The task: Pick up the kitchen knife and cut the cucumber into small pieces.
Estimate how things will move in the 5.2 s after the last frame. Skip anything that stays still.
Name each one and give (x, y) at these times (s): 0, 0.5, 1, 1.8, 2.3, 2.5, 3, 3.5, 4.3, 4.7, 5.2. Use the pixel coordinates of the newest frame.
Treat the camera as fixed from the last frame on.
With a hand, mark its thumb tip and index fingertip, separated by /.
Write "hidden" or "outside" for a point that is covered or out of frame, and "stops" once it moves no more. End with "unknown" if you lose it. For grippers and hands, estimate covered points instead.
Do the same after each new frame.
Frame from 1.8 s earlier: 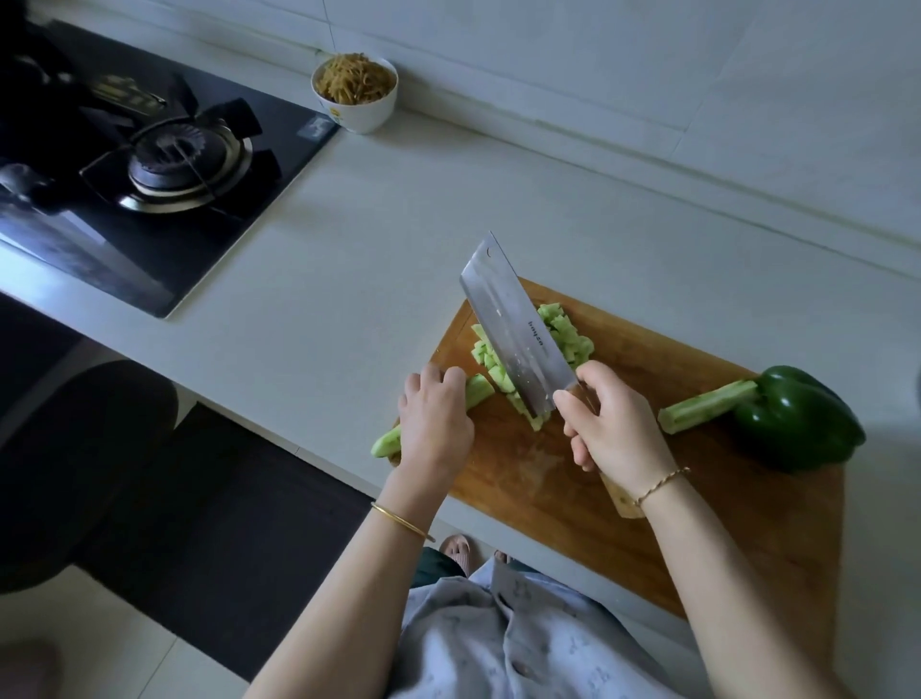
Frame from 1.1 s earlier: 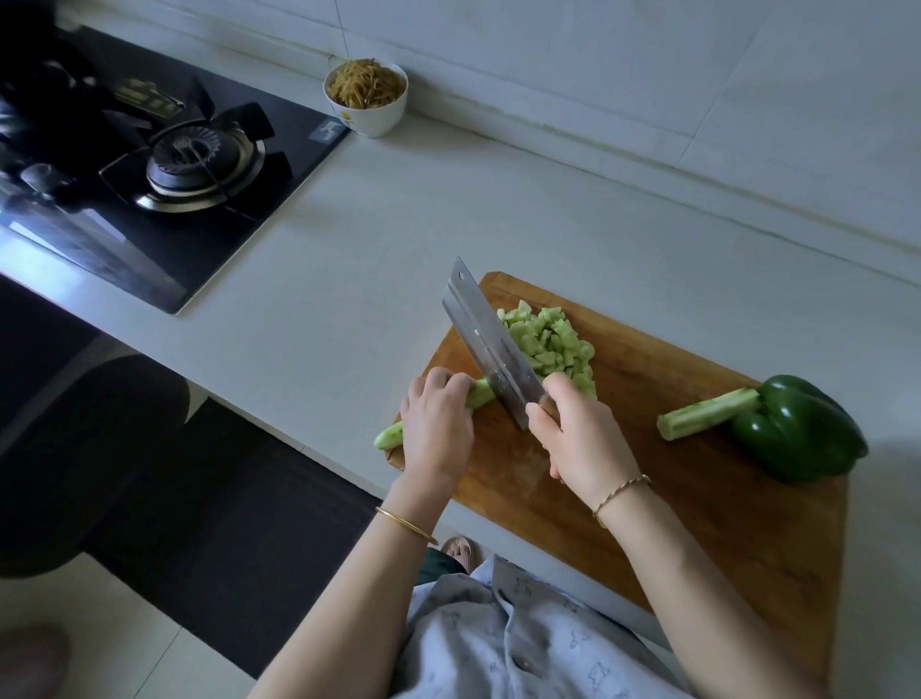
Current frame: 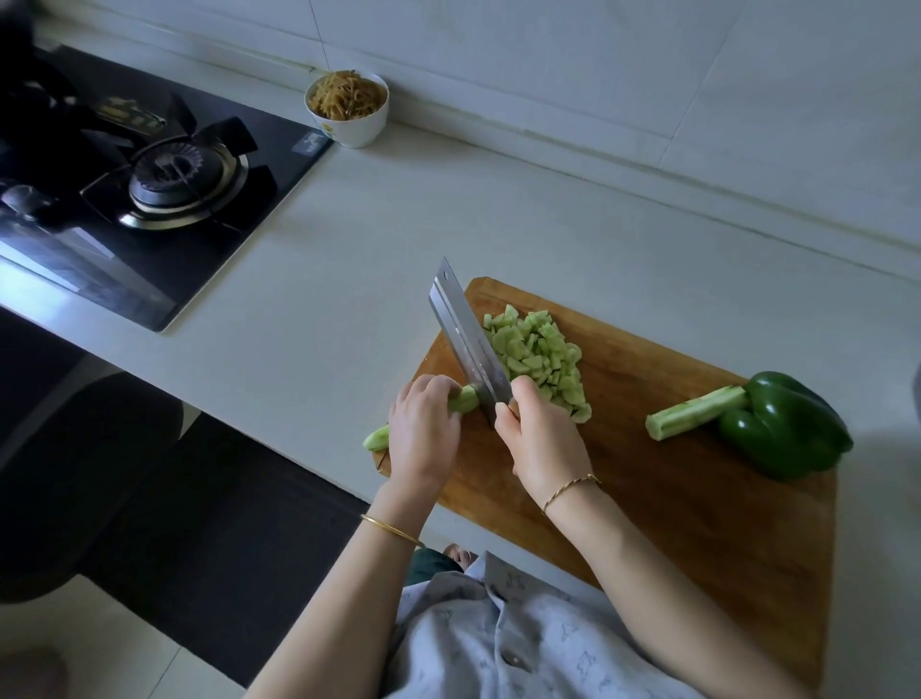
left hand: (453, 404)/(457, 388) (454, 404)/(457, 392) (442, 410)/(449, 389) (435, 413)/(449, 393) (442, 409)/(451, 392) stops

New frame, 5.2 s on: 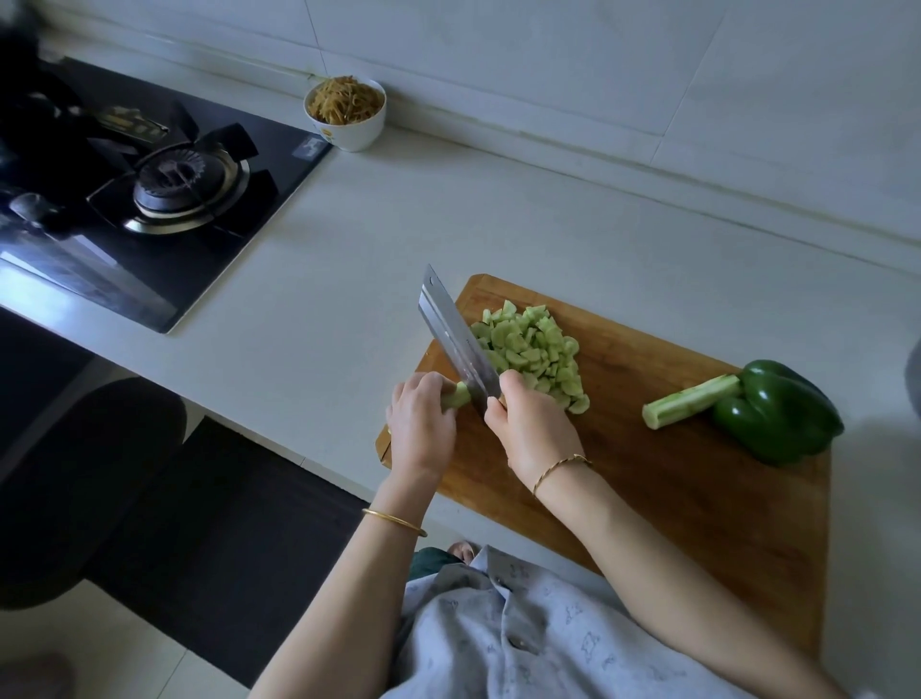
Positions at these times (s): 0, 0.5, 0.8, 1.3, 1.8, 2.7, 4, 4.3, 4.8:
steel cleaver with wooden handle: (465, 349) (475, 352) (472, 354) (484, 345) (484, 349) (479, 344) stops

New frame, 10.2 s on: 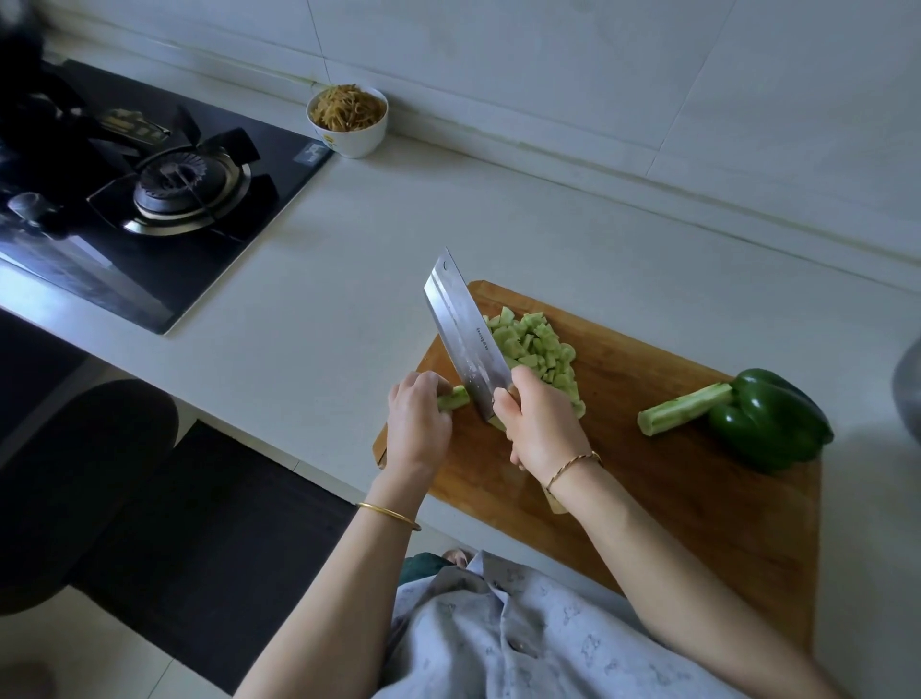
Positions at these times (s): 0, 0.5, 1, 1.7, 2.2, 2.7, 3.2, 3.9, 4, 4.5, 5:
right hand: (500, 384)/(512, 403) (493, 388)/(505, 409) (495, 387)/(505, 405) (495, 387)/(502, 399) (497, 385)/(505, 399) (488, 386)/(499, 404) (493, 369)/(500, 388) (502, 397)/(511, 418) (503, 390)/(513, 410) (492, 389)/(504, 410) (496, 389)/(505, 410)

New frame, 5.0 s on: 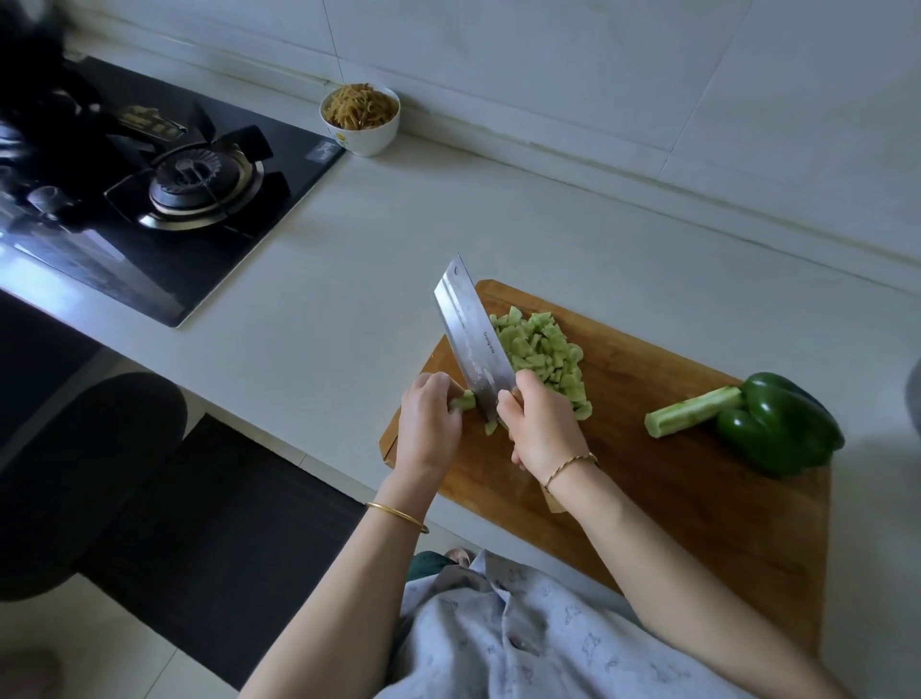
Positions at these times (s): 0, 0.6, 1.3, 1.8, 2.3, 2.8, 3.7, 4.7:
steel cleaver with wooden handle: (481, 349) (472, 352) (468, 350) (473, 346) (474, 346) (465, 349) (522, 316) (535, 338)
pile of chopped cucumber pieces: (540, 357) (540, 357) (540, 357) (540, 357) (540, 357) (540, 357) (514, 369) (496, 377)
left hand: (455, 398)/(460, 403) (458, 399)/(462, 402) (450, 399)/(453, 402) (448, 400)/(453, 403) (450, 400)/(453, 405) (448, 400)/(452, 403) (438, 334)/(437, 318) (599, 354)/(592, 353)
right hand: (503, 387)/(511, 408) (494, 387)/(502, 403) (488, 388)/(499, 403) (493, 387)/(504, 408) (494, 384)/(503, 404) (486, 391)/(498, 407) (557, 389)/(580, 361) (580, 446)/(614, 415)

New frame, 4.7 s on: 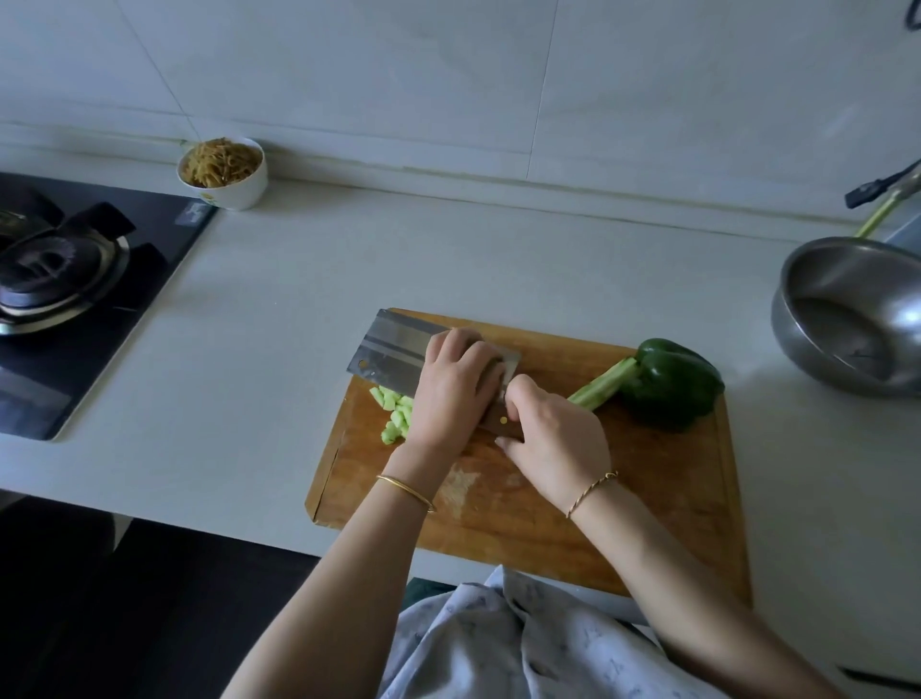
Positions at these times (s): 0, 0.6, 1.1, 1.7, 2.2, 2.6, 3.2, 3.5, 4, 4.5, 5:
steel cleaver with wooden handle: (432, 360) (495, 349) (578, 351) (679, 331) (652, 398) (639, 411) (630, 413) (619, 401) (602, 404) (617, 408) (626, 392)
thick peeled cucumber section: (602, 388) (602, 388) (602, 388) (591, 388) (582, 426) (584, 428) (582, 429) (580, 430) (575, 430) (570, 423) (567, 420)
pile of chopped cucumber pieces: (407, 406) (445, 395) (418, 386) (445, 391) stops
left hand: (497, 361)/(492, 361) (443, 387)/(440, 382) (496, 369)/(499, 357) (598, 405)/(569, 394) (584, 422)/(554, 423) (583, 420)/(561, 424) (576, 418)/(565, 426) (572, 418)/(563, 427) (573, 422)/(558, 427) (576, 424)/(555, 424) (567, 434)/(548, 427)
right hand: (501, 453)/(520, 417) (533, 426)/(555, 405) (587, 399)/(607, 373) (708, 408)/(714, 401) (674, 439)/(682, 435) (660, 440)/(668, 454) (652, 437)/(652, 439) (638, 436)/(641, 441) (621, 444)/(628, 455) (637, 439)/(647, 457) (646, 420)/(651, 433)

